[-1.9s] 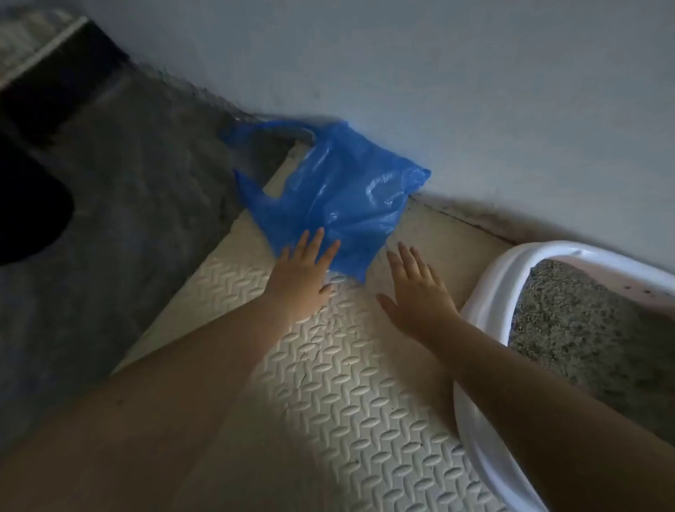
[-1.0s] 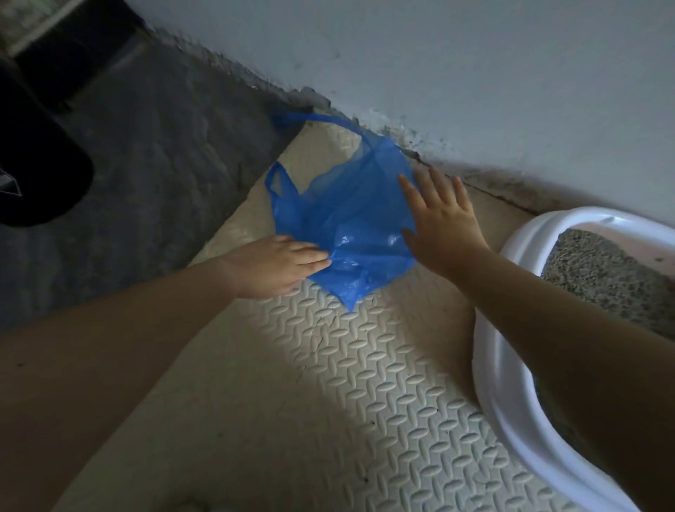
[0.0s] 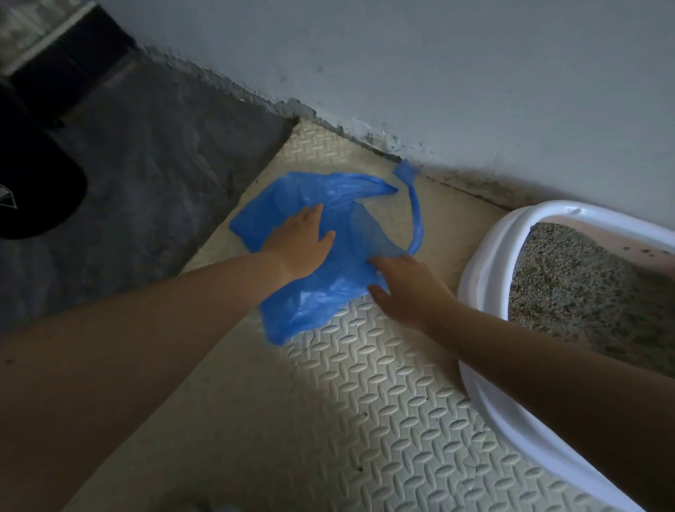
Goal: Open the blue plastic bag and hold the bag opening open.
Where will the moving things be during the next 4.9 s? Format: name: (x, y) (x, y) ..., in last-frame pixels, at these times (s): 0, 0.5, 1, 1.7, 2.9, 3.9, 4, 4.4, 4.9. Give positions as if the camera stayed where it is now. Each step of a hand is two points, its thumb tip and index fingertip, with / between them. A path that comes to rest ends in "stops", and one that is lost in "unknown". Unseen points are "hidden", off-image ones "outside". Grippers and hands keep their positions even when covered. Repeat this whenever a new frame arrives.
blue plastic bag: (322, 248) (313, 255) (300, 253) (322, 263) (340, 266) (358, 270) (360, 272) (362, 258) (357, 260)
left hand: (333, 230)/(317, 199) (355, 286)/(333, 256) (322, 289)/(317, 277) (328, 254)/(321, 258) (340, 224)/(335, 225) (358, 227)/(350, 225) (357, 224)/(347, 225) (373, 231)/(367, 229) (368, 227)/(363, 228)
right hand: (369, 282)/(367, 257) (379, 300)/(357, 271) (364, 299)/(342, 273) (368, 323)/(347, 295) (354, 311)/(336, 270) (396, 304)/(380, 266) (425, 293)/(412, 270) (430, 211)/(429, 173) (386, 333)/(377, 322)

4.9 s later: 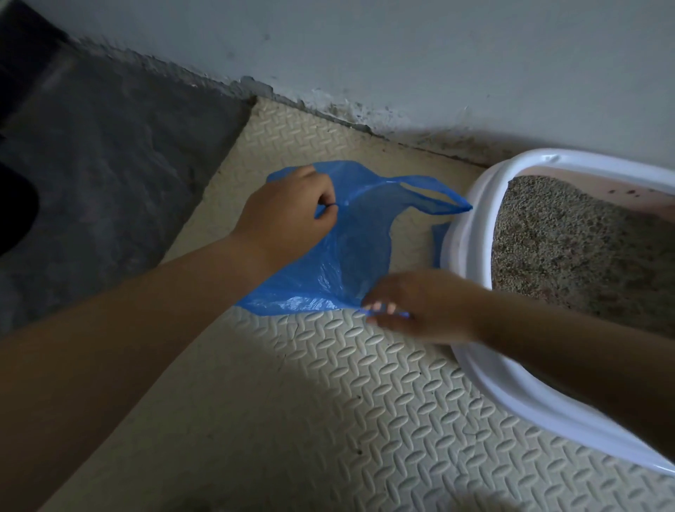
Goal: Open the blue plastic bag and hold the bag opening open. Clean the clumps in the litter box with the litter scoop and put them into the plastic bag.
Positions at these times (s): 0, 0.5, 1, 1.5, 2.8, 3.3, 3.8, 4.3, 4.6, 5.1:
gray slotted litter scoop: hidden hidden outside outside (666, 302) outside outside outside outside (631, 316)
left hand: (333, 204)/(328, 207) (336, 217)/(331, 214) (519, 269)/(513, 215) (511, 260)/(511, 208) (506, 258)/(511, 221) (503, 261)/(510, 224) (509, 264)/(513, 226) (513, 262)/(514, 224) stops
right hand: (366, 314)/(356, 304) (379, 328)/(361, 302) (586, 314)/(592, 282) outside (653, 334)/(667, 328) outside (665, 341)/outside outside outside (634, 346)/(637, 339)

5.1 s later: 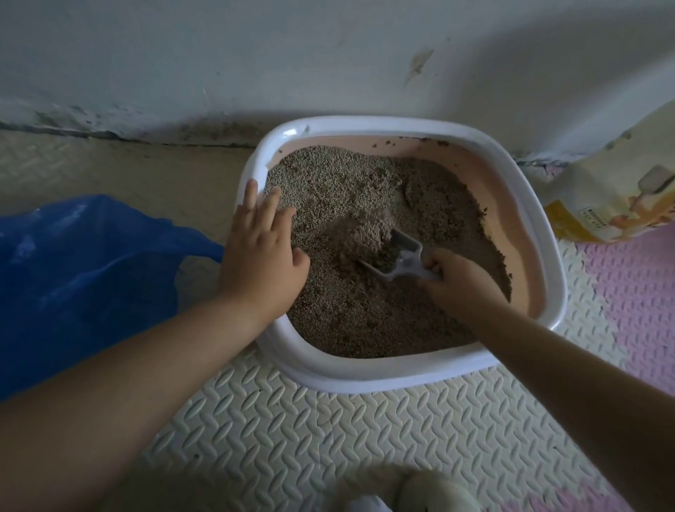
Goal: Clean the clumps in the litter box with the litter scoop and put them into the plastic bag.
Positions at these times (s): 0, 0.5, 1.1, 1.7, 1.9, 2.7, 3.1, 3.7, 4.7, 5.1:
gray slotted litter scoop: (399, 261) (395, 206) (389, 203) (395, 206) (418, 236) (419, 196) (440, 214) (477, 231) (458, 243) (444, 242)
left hand: (297, 244)/(288, 203) (291, 240)/(282, 191) (291, 240)/(280, 188) (289, 242)/(286, 202) stops
right hand: (423, 278)/(422, 272) (408, 246)/(418, 240) (408, 249)/(416, 242) (408, 252)/(420, 246) (434, 273)/(447, 269) (430, 220)/(441, 208) (449, 254)/(459, 252) (486, 282)/(494, 279) (467, 291)/(476, 283) (461, 290)/(469, 284)

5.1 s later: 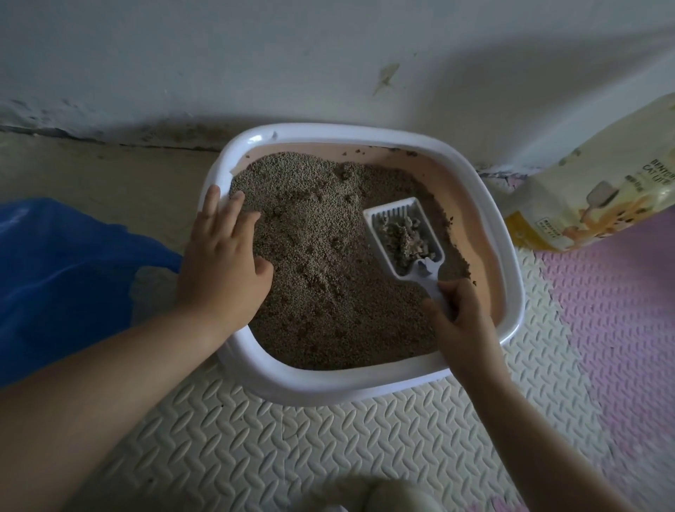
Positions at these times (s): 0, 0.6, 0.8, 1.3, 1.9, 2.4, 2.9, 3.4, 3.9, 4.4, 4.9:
gray slotted litter scoop: (410, 251) (422, 260) (432, 268) (424, 265) (416, 212) (408, 240) (395, 240) (390, 244) (389, 243) (328, 249) (174, 282)
left hand: (258, 257)/(252, 213) (258, 257)/(252, 213) (257, 256)/(251, 213) (258, 256)/(252, 214) (257, 255)/(253, 213) (258, 254)/(252, 214) (258, 255)/(252, 213) (257, 256)/(251, 214) (255, 256)/(252, 214) (222, 240)/(215, 188) (1, 365)/outside
right hand: (425, 299)/(433, 293) (434, 302)/(444, 296) (441, 301)/(455, 296) (442, 288)/(452, 280) (420, 243)/(434, 238) (426, 291)/(436, 268) (417, 292)/(426, 268) (412, 294)/(420, 272) (411, 296)/(419, 274) (369, 295)/(371, 265) (247, 317)/(232, 284)

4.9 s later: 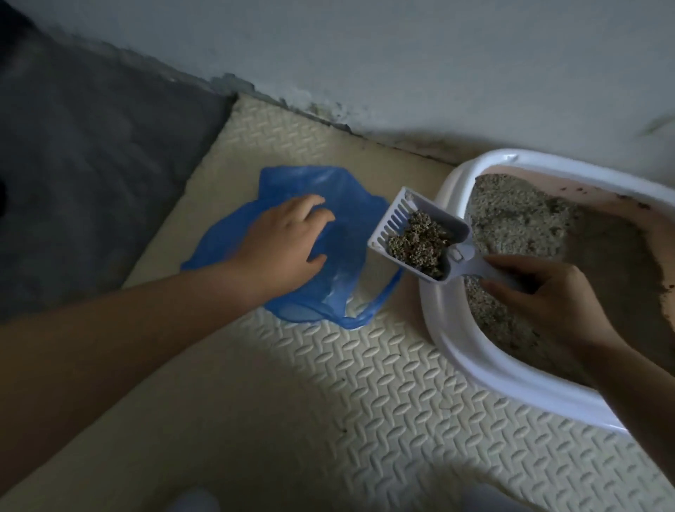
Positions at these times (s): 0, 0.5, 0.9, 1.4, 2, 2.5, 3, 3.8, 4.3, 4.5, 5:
blue plastic bag: (306, 248) (308, 252) (295, 264) (290, 265) (287, 267) (290, 268) (347, 231) (417, 207) stops
gray slotted litter scoop: (435, 245) (387, 259) (334, 231) (323, 229) (320, 237) (374, 252) (529, 250) (514, 247) (531, 242) (565, 239) (587, 245)
left hand: (320, 259)/(325, 223) (305, 200)/(316, 193) (283, 190)/(300, 180) (277, 187)/(294, 174) (275, 193)/(292, 181) (293, 193)/(310, 181) (424, 225)/(428, 212) (477, 235)/(474, 183) stops
right hand: (482, 288)/(479, 260) (437, 290)/(431, 266) (378, 228)/(361, 216) (374, 233)/(335, 222) (380, 246)/(333, 238) (441, 279)/(422, 256) (581, 301)/(581, 275) (536, 262)/(533, 263) (531, 271)/(530, 277) (564, 287)/(564, 293) (588, 303)/(582, 297)

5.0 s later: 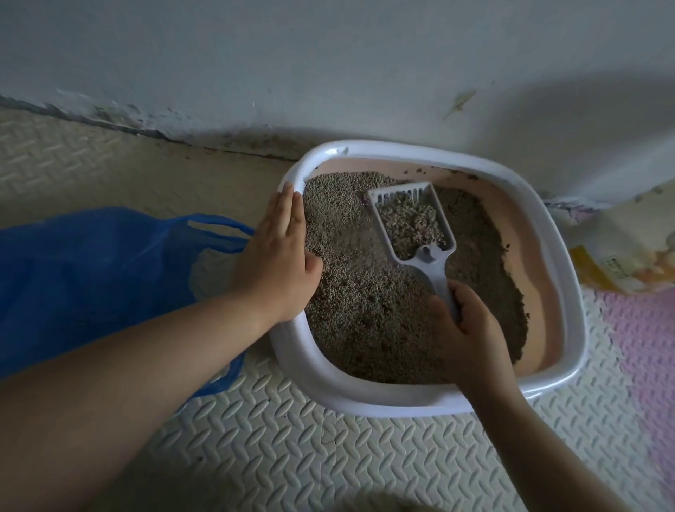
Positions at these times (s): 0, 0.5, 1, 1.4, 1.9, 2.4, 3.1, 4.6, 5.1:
gray slotted litter scoop: (418, 238) (426, 216) (419, 212) (440, 234) (424, 264) (417, 220) (458, 242) (436, 246) (425, 251)
left hand: (312, 248)/(295, 191) (315, 249)/(297, 191) (313, 247)/(297, 188) (317, 249)/(297, 189) (325, 257)/(299, 190) stops
right hand: (429, 299)/(425, 293) (438, 282)/(433, 273) (445, 275)/(440, 265) (461, 295)/(454, 289) (443, 293)/(441, 311) (420, 251)/(424, 257) (465, 305)/(459, 303) (464, 312)/(455, 301) (454, 320)/(449, 309)

